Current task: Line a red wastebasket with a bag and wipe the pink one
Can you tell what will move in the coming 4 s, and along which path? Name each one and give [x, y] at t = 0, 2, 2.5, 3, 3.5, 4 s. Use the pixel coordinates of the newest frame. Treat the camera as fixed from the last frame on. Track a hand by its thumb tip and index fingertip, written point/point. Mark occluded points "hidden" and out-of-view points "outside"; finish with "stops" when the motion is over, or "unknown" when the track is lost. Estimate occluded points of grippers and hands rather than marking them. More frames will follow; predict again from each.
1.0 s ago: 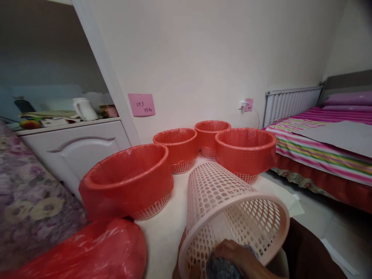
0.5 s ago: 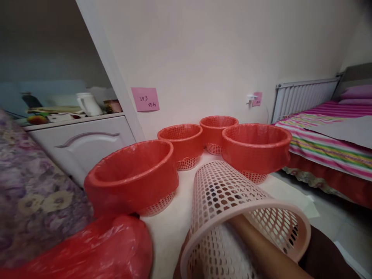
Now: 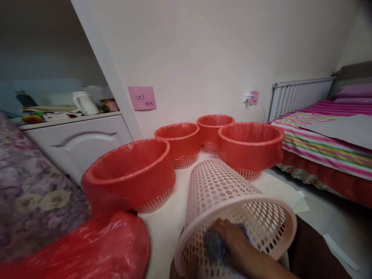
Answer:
pink perforated wastebasket: hidden [231, 207] [232, 208] [230, 208] [219, 204] [224, 202]
gray cleaning cloth: [217, 244] hidden hidden [240, 269] [223, 207] hidden

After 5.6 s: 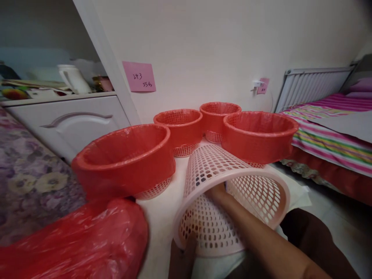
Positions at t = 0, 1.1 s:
pink perforated wastebasket: [227, 194] [237, 196]
left hand: [193, 229]/[183, 214] [201, 232]/[189, 212]

